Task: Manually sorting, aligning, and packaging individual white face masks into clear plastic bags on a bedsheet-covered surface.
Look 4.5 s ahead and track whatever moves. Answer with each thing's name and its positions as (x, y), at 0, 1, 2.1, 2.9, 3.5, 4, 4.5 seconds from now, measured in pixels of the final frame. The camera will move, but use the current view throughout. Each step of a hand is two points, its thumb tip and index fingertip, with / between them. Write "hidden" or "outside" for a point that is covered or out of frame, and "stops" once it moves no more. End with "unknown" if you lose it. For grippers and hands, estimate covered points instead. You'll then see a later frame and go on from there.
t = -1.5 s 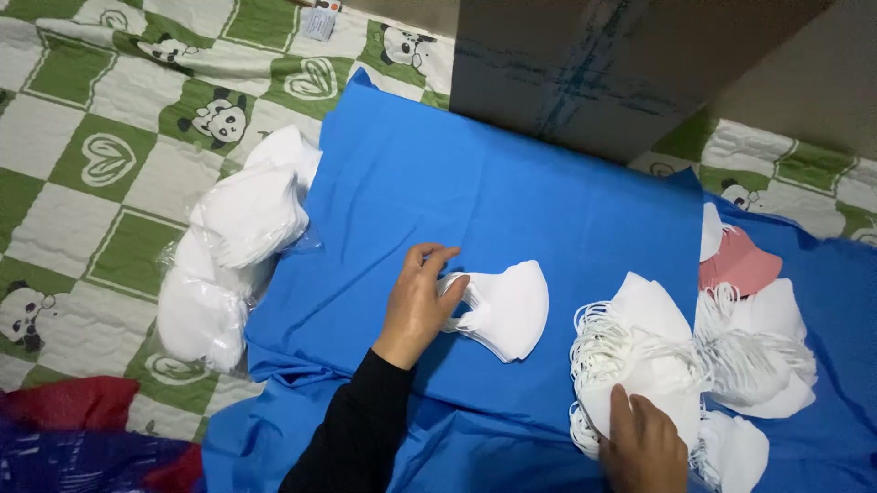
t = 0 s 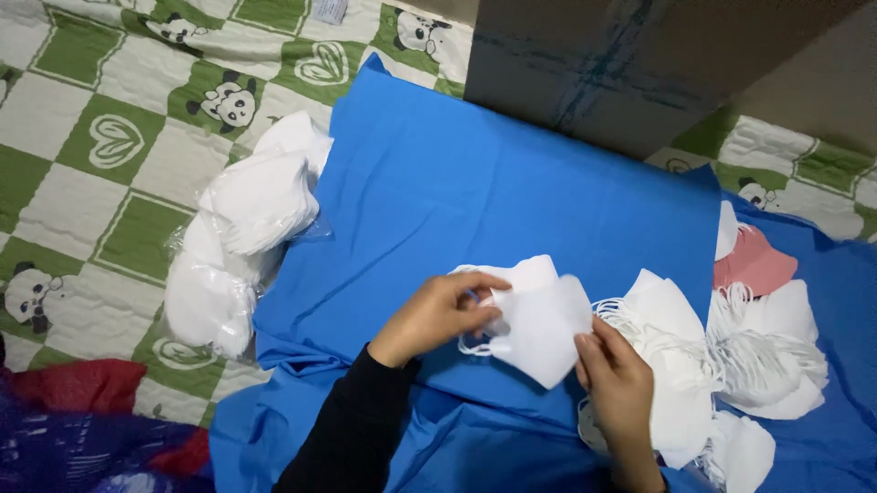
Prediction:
stack of white face masks: (513, 282) (520, 304) (526, 324) (527, 325) (521, 327) stops
white face mask: (543, 331) (518, 300) hidden hidden hidden hidden hidden
left hand: (493, 316)/(507, 290) (507, 289)/(488, 255) (520, 326)/(530, 297) (514, 326)/(521, 298) stops
right hand: (580, 341)/(586, 318) (533, 309)/(573, 277) (524, 343)/(561, 282) (557, 358)/(592, 301) (523, 357)/(559, 299) (527, 352)/(568, 300) (525, 350)/(558, 294)

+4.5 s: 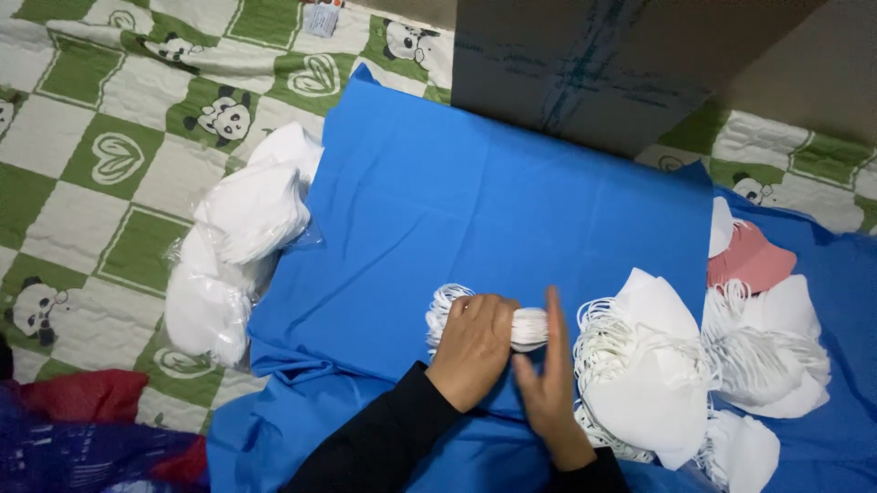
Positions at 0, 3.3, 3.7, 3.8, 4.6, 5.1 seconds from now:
stack of white face masks: (504, 326) (497, 348) stops
clear plastic bag: hidden hidden hidden (844, 421) (488, 228) (476, 231)
left hand: (510, 331)/(516, 307) (462, 331)/(448, 295) (473, 300)/(471, 273) (487, 301)/(487, 274) (489, 301)/(377, 221) (447, 260)/(449, 229)

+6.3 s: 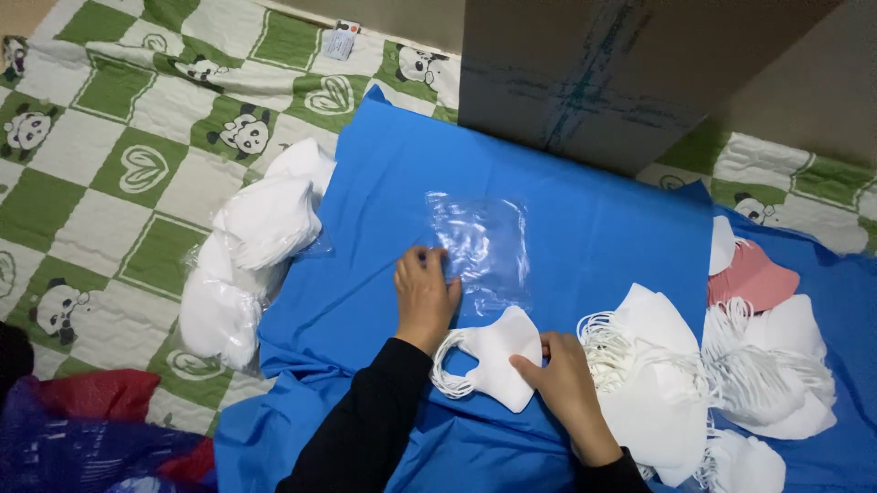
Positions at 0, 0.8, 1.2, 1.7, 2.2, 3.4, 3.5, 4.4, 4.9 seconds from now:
stack of white face masks: (499, 357) (485, 360) (496, 346) (496, 350) (491, 342) (499, 310) (500, 309) (508, 299) (524, 294)
clear plastic bag: (480, 252) (506, 269) (507, 259) (499, 270) (490, 269) (479, 260) (480, 259) (500, 266) (522, 291)
left hand: (455, 281)/(443, 253) (479, 293)/(468, 283) (487, 299)/(477, 293) (485, 312)/(482, 300) (479, 320)/(474, 303) (460, 316)/(457, 269) (457, 313)/(455, 268) (475, 329)/(486, 314) (508, 365)/(509, 341)
right hand: (515, 361)/(537, 348) (505, 359)/(512, 334) (516, 342)/(535, 307) (512, 341)/(520, 308) (486, 402)/(493, 325) (507, 316)/(481, 293) (510, 313)/(482, 290) (529, 323)/(495, 272) (535, 313)/(513, 262)

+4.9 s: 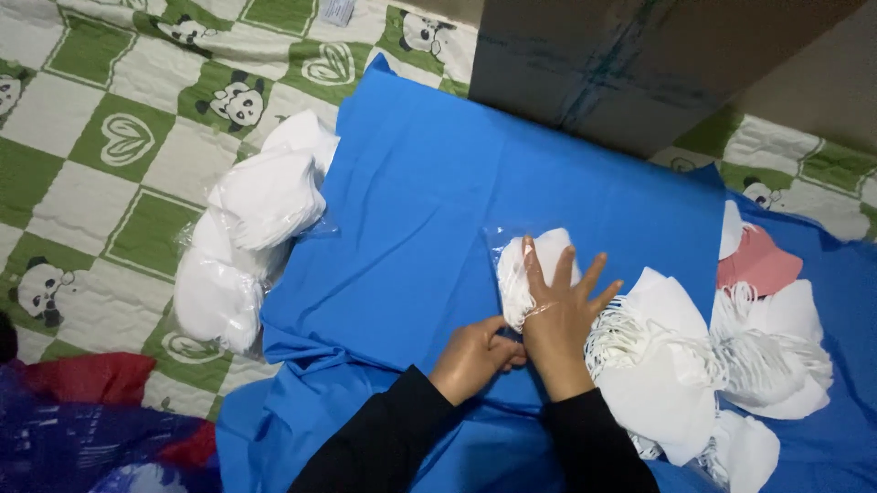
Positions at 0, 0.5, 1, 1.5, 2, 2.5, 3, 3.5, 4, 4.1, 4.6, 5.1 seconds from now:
stack of white face masks: (536, 274) (525, 264) (522, 258) (525, 263) (524, 265) (525, 276) (522, 284) (515, 298) (541, 302) (540, 307) (278, 247) (206, 271)
clear plastic bag: (532, 271) (520, 267) (519, 266) (522, 269) (522, 271) (524, 276) (520, 284) (515, 299) (539, 305) (539, 309) (278, 253) (206, 274)
left hand: (517, 346)/(517, 322) (507, 338)/(501, 312) (482, 330)/(466, 281) (492, 314)/(492, 308) (484, 328)/(491, 304) (478, 294)/(468, 296) (475, 295)/(453, 270) (496, 314)/(487, 296) (495, 321)/(505, 288) (493, 328)/(504, 285) (243, 304)/(222, 256) (227, 308)/(244, 260)
right hand: (544, 293)/(523, 241) (518, 302)/(505, 261) (521, 342)/(515, 301) (544, 361)/(537, 316) (540, 344)/(537, 321) (544, 314)/(544, 318) (535, 318)/(549, 317) (540, 326)/(547, 326) (565, 338)/(558, 341) (567, 345)/(559, 350) (558, 378)/(540, 345) (552, 371)/(536, 346)

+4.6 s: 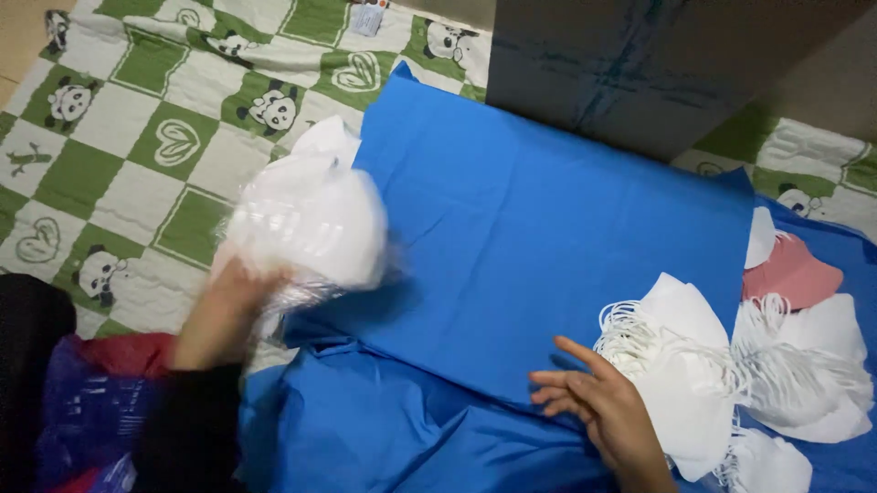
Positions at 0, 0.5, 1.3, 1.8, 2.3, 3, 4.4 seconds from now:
stack of white face masks: (310, 230) (252, 254) (258, 263) stops
clear plastic bag: (310, 236) (252, 257) (258, 265) stops
white face mask: hidden hidden (684, 419) (673, 420) (688, 413) (685, 420) (704, 401)
left hand: (277, 279)/(264, 237) (269, 290)/(286, 248) (525, 309)/(540, 290) (531, 307)/(542, 295) stops
right hand: (571, 376)/(556, 344) (565, 369)/(553, 345) (711, 419)/(759, 393) (647, 423)/(686, 392) (654, 434)/(683, 390) (679, 456)/(688, 413) (708, 422)/(755, 392)

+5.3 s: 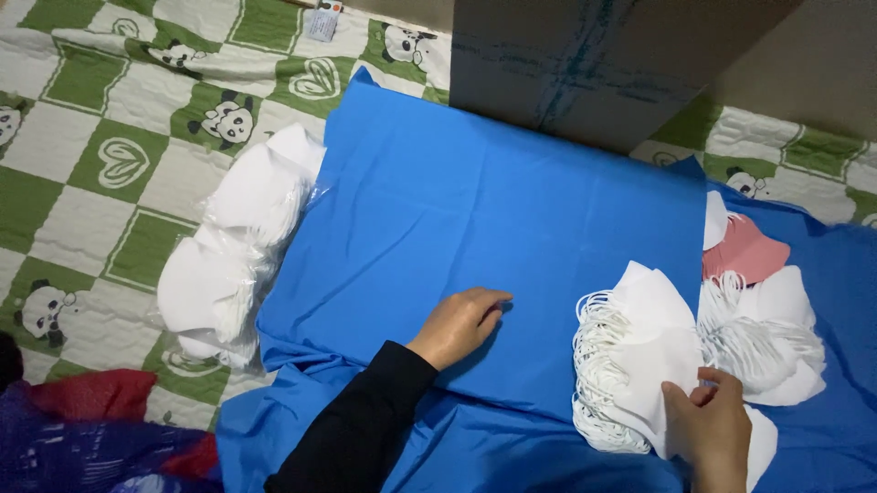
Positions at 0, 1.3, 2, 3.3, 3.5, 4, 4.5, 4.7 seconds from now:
white face mask: (662, 379) (503, 309) (491, 306) (494, 304) stops
white face mask: hidden (662, 387) (662, 387) (662, 387) (662, 387) (660, 382) (614, 391) (561, 365)
left hand: (495, 314)/(507, 298) (449, 279)/(451, 277) (439, 283)/(441, 276) (435, 280)/(430, 257) (446, 273)/(438, 247) (471, 282)/(470, 263) (516, 335)/(522, 292) (522, 369)/(528, 335)
right hand: (670, 393)/(705, 384) (533, 323)/(546, 288) (520, 321)/(517, 292) (567, 343)/(572, 300) (647, 387)/(686, 346) (654, 401)/(684, 390) (611, 410)/(662, 344) (567, 375)/(584, 330)

